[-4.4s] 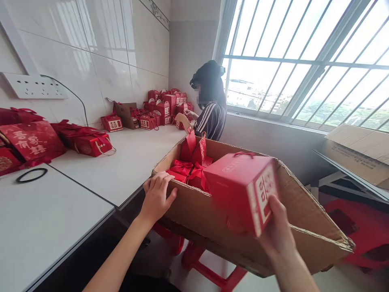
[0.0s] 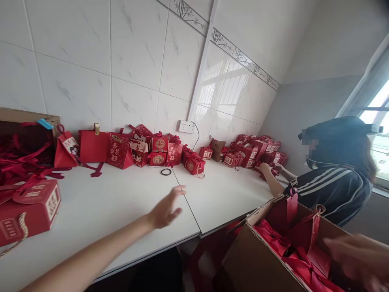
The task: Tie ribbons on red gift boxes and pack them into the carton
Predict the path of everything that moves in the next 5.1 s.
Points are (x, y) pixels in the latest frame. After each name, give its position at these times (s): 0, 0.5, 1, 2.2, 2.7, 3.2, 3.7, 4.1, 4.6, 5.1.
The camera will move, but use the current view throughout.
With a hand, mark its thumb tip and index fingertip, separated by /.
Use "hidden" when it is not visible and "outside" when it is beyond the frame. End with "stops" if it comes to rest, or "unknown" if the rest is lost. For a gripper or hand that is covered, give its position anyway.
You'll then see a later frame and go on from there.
red gift box with satin bow and round gold emblem: (195, 165) (195, 165) hidden (143, 183) (143, 183) (138, 182) (137, 183) (139, 185) stops
left hand: (183, 209)/(189, 197) (163, 208)/(160, 218) (157, 195)/(157, 200) (139, 189)/(135, 170) (138, 180)/(135, 170) (137, 180)/(131, 171) unknown

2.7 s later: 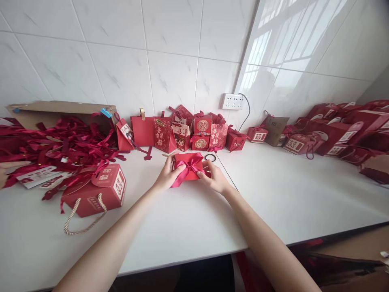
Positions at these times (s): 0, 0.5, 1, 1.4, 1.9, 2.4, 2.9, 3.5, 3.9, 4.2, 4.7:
right hand: (197, 172)/(200, 168) (194, 173)/(202, 173) (193, 175)/(201, 182) (194, 181)/(201, 187) (195, 186)/(204, 188) (193, 184)/(204, 187) (194, 181)/(199, 186) (199, 161)/(205, 168) (197, 167)/(202, 172) (196, 168)/(201, 172) (197, 165)/(201, 171)

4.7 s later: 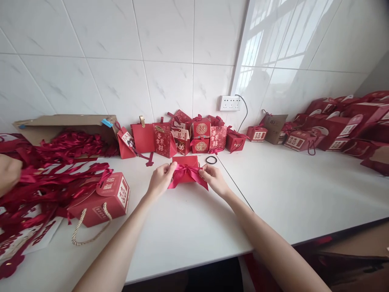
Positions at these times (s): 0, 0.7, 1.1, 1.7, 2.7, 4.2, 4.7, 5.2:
red gift box with satin bow and round gold emblem: (185, 170) (190, 171) (188, 171) (187, 171) (189, 174) (190, 177) stops
left hand: (171, 162)/(164, 174) (181, 169)/(174, 179) (173, 165)/(171, 171) (188, 171)/(177, 159) (188, 175)/(179, 164) (193, 178)/(184, 165) stops
right hand: (199, 170)/(204, 176) (200, 168)/(208, 175) (201, 168)/(207, 176) (205, 168)/(208, 176) (178, 193)/(178, 208) (189, 210)/(186, 219) (201, 181)/(211, 185) (204, 186)/(212, 186)

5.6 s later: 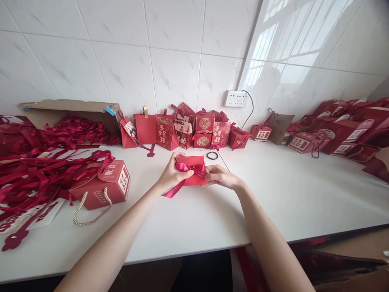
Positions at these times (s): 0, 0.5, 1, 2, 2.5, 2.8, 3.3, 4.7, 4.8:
red gift box with satin bow and round gold emblem: (191, 170) (191, 170) (191, 171) (191, 169) (190, 166) (190, 166) (192, 167) (193, 162) (195, 162)
left hand: (194, 171)/(185, 158) (191, 171)/(184, 158) (193, 171)/(184, 157) (190, 166)/(175, 154) (182, 163)/(177, 169) (181, 160)/(175, 169) (179, 161)/(176, 169) (203, 180)/(199, 186) (205, 185)/(202, 190)
right hand: (203, 179)/(210, 178) (205, 181)/(213, 179) (205, 181)/(215, 180) (198, 165)/(207, 170) (198, 165)/(207, 169) (198, 166)/(206, 170) (203, 163)/(209, 169) (192, 183)/(213, 150) (193, 188)/(218, 151)

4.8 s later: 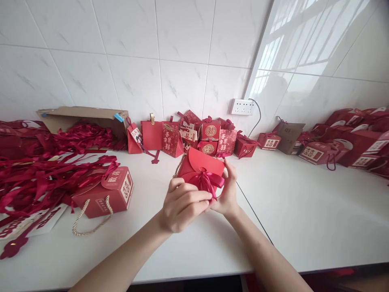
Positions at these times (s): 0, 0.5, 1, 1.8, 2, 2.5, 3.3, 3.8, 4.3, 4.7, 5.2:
red gift box with satin bow and round gold emblem: (201, 172) (204, 178) (204, 175) (204, 169) (202, 166) (204, 166) (205, 178) stops
left hand: (212, 198)/(209, 204) (215, 207)/(212, 213) (222, 222)/(214, 218) (176, 156)/(177, 153) (188, 162)/(186, 156) (195, 174)/(193, 176) (204, 211)/(216, 211) (204, 213)/(216, 215) stops
right hand: (199, 200)/(226, 161) (202, 203)/(232, 166) (201, 198)/(232, 166) (201, 186)/(229, 160) (202, 185)/(224, 160) (199, 186)/(224, 157) (202, 200)/(237, 166) (203, 200)/(239, 166) (202, 201)/(238, 165) (201, 204)/(235, 163) (200, 205)/(237, 165)

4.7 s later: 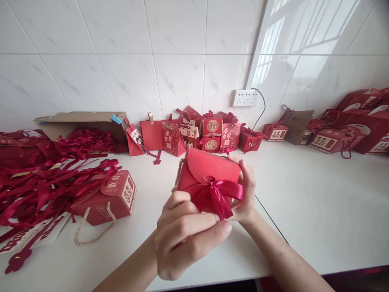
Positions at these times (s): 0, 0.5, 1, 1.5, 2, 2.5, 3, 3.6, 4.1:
red gift box with satin bow and round gold emblem: (208, 181) (208, 180) (209, 181) (208, 179) (208, 180) (230, 175) outside hidden hidden
left hand: (211, 218)/(224, 221) (211, 220)/(225, 222) (210, 219)/(225, 221) (208, 215)/(226, 219) (208, 212)/(225, 217) (173, 158)/(172, 159) (202, 178)/(199, 177) unknown
right hand: (206, 206)/(242, 160) (205, 208)/(244, 161) (207, 208)/(242, 160) (208, 205)/(242, 160) (207, 206)/(240, 160) (255, 168)/(236, 170) unknown

